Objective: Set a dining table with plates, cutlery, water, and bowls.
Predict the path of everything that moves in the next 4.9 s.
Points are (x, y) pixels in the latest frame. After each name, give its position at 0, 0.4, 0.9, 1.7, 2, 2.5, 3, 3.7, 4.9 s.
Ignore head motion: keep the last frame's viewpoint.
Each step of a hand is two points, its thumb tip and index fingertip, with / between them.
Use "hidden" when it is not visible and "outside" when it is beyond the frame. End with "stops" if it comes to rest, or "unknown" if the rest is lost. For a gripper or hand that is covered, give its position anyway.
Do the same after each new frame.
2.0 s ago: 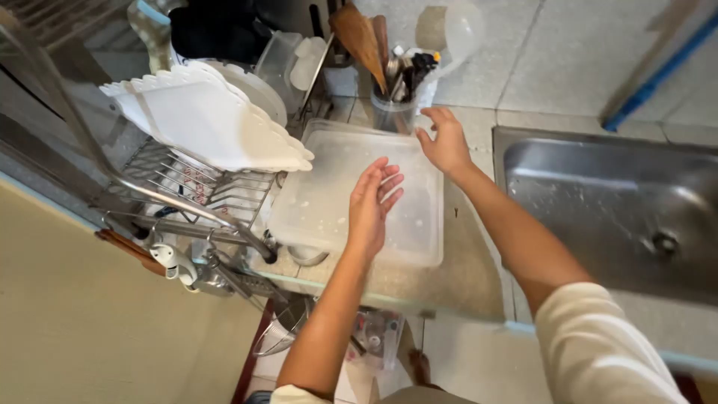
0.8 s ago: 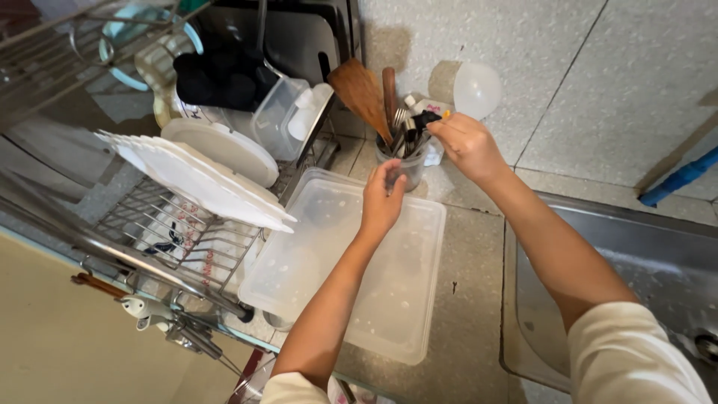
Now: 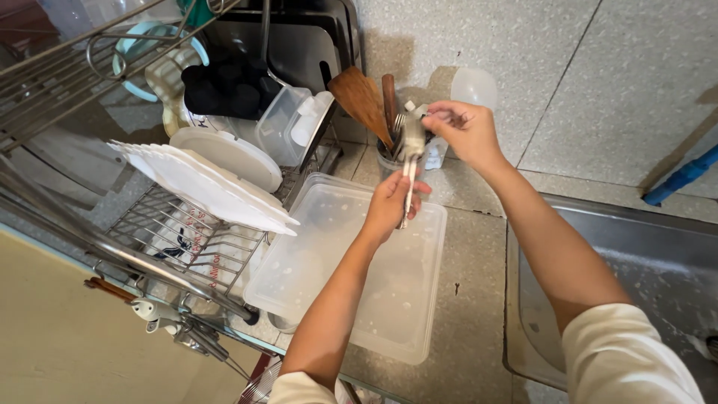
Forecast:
silver fork: (408, 168) (391, 161) (378, 165) (276, 217) (152, 312) outside hidden hidden hidden
silver fork: hidden (399, 167) (383, 167) (282, 214) (160, 306) outside hidden hidden hidden
silver fork: hidden hidden (424, 122) (299, 235) (192, 320) outside hidden hidden hidden
left hand: (407, 175)/(420, 171) (397, 179)/(406, 174) (386, 183)/(392, 174) (289, 230)/(297, 219) (179, 321)/(193, 315) outside unknown
right hand: (430, 121)/(428, 111) (424, 144)/(428, 150) (438, 108)/(437, 115) (284, 185)/(284, 189) (164, 277)/(161, 280) outside unknown

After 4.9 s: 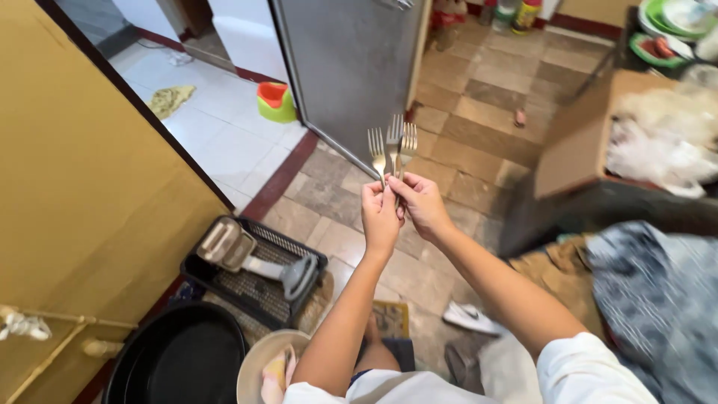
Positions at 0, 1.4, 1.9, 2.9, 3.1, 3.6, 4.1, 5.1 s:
silver fork: (380, 172) (195, 33) (132, 11) outside outside outside outside outside
silver fork: (394, 160) (200, 21) outside outside outside outside outside outside
silver fork: (404, 166) (211, 23) (156, 2) outside outside outside outside outside
left hand: (389, 184)/(389, 188) (206, 34)/(209, 40) (138, 12)/(141, 15) outside outside outside outside outside
right hand: (394, 175)/(386, 180) (207, 27)/(205, 34) outside/(150, 6) outside outside outside outside outside

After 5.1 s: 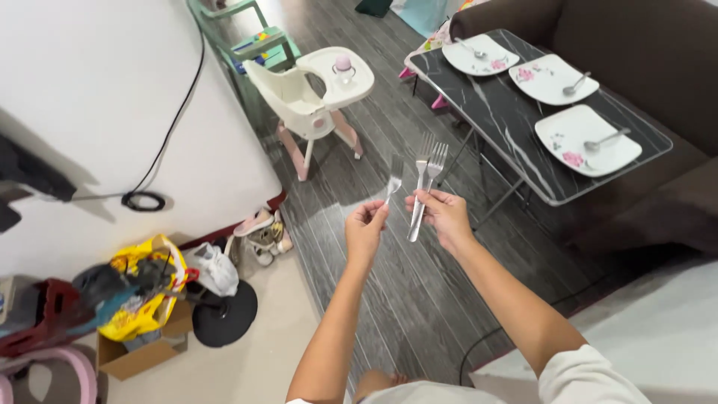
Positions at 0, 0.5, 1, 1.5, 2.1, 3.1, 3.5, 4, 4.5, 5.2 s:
silver fork: (389, 195) (398, 106) (438, 45) (463, 35) (468, 58) (462, 56) stops
silver fork: (420, 185) (433, 92) (463, 57) (498, 35) (502, 46) (514, 49) (526, 56) (554, 68) (562, 87) (564, 82)
silver fork: (426, 192) (437, 99) (466, 65) (499, 45) (502, 58) (511, 61) (525, 67) (546, 90) (549, 95) (558, 98)
left hand: (385, 206)/(385, 204) (396, 105)/(395, 104) (432, 44)/(431, 44) (461, 31)/(460, 31) (467, 55)/(469, 55) (504, 43)/(507, 45) (524, 63)/(523, 70) (551, 77)/(551, 80) (556, 90)/(559, 95) (562, 87)/(564, 89)
right hand: (419, 190)/(413, 192) (432, 94)/(428, 98) (462, 62)/(458, 64) (496, 41)/(492, 46) (499, 54)/(496, 59) (509, 57)/(506, 61) (521, 64)/(517, 68) (544, 86)/(540, 91) (547, 92)/(541, 95) (557, 92)/(550, 96)

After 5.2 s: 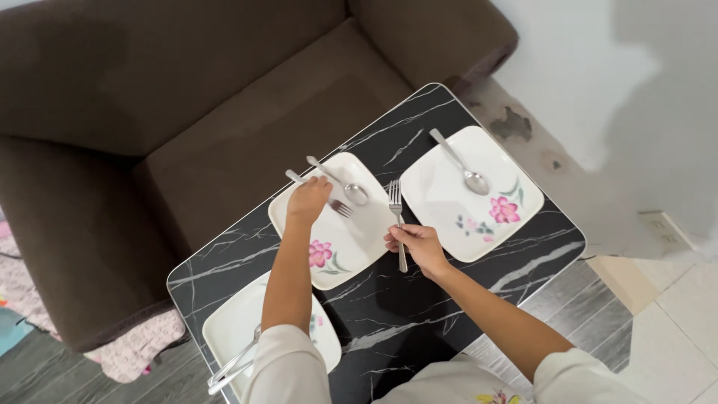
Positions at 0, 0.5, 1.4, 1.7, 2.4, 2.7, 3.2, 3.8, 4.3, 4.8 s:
silver fork: (399, 224) (421, 206) (429, 199) (441, 195) (416, 192) (415, 190) (414, 187) (412, 184) (415, 182) (456, 153)
silver spoon: (460, 163) (460, 163) (486, 168) (495, 181) stops
left hand: (321, 195)/(325, 192) (420, 203)/(417, 199) (429, 192)/(429, 200) (441, 189)/(442, 196) (415, 188)/(418, 190) (414, 186)/(417, 190) (414, 184)/(417, 187) (413, 180)/(416, 183) (417, 177)/(418, 181) (452, 153)/(429, 145)
right hand: (393, 228)/(387, 232) (417, 208)/(411, 208) (476, 168)/(478, 179) (483, 180)/(486, 193) (458, 156)/(491, 140) (456, 156)/(479, 143) (461, 149)/(478, 142) (431, 184)/(447, 181) (439, 175)/(444, 175) (482, 154)/(480, 154)

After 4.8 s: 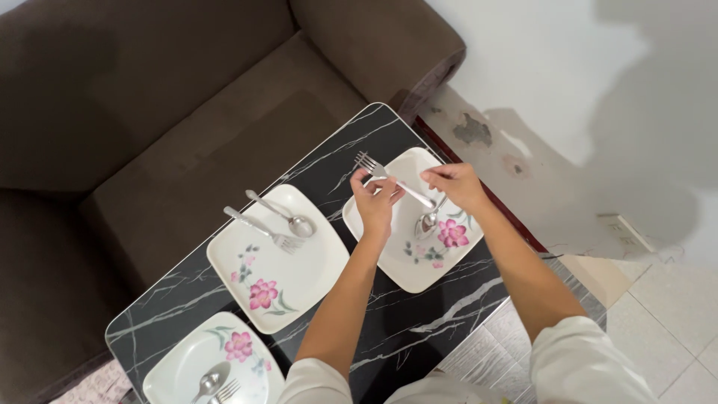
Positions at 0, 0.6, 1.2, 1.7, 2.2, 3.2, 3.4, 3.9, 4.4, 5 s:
silver fork: (394, 181) (425, 178) (419, 190) (432, 191) (432, 191) hidden hidden hidden hidden hidden
left hand: (392, 179)/(371, 169) (397, 193)/(395, 196) (397, 207)/(388, 205) (427, 195)/(414, 178) (583, 254)/(549, 203) outside outside outside outside outside
right hand: (425, 176)/(425, 175) (443, 170)/(439, 167) (438, 185)/(432, 174) (508, 153)/(495, 149) outside/(708, 278) outside outside outside outside outside

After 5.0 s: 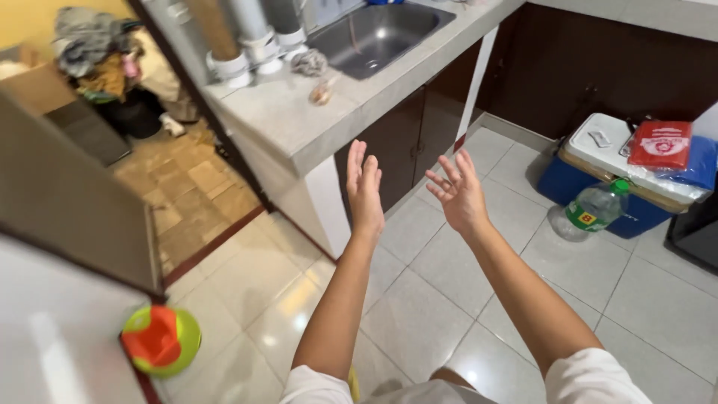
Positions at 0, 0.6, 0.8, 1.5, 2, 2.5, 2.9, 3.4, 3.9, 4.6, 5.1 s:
clear plastic cup: hidden outside outside outside outside (373, 31) (361, 52) (348, 27) (345, 51) (303, 215) outside
left hand: (371, 160)/(357, 143) (381, 49)/(377, 45) (378, 28)/(375, 26) (372, 14)/(372, 14) (377, 30)/(376, 31) (382, 27)/(367, 37) (364, 46)/(362, 58) (360, 31)/(336, 31) (353, 69)/(322, 53) (316, 225)/(288, 250) outside
right hand: (461, 158)/(463, 150) (447, 46)/(456, 45) (433, 32)/(451, 25) (435, 11)/outside outside (373, 28)/(370, 28) outside (355, 37)/(338, 29) (347, 70)/(327, 43) (325, 224)/(280, 227) outside

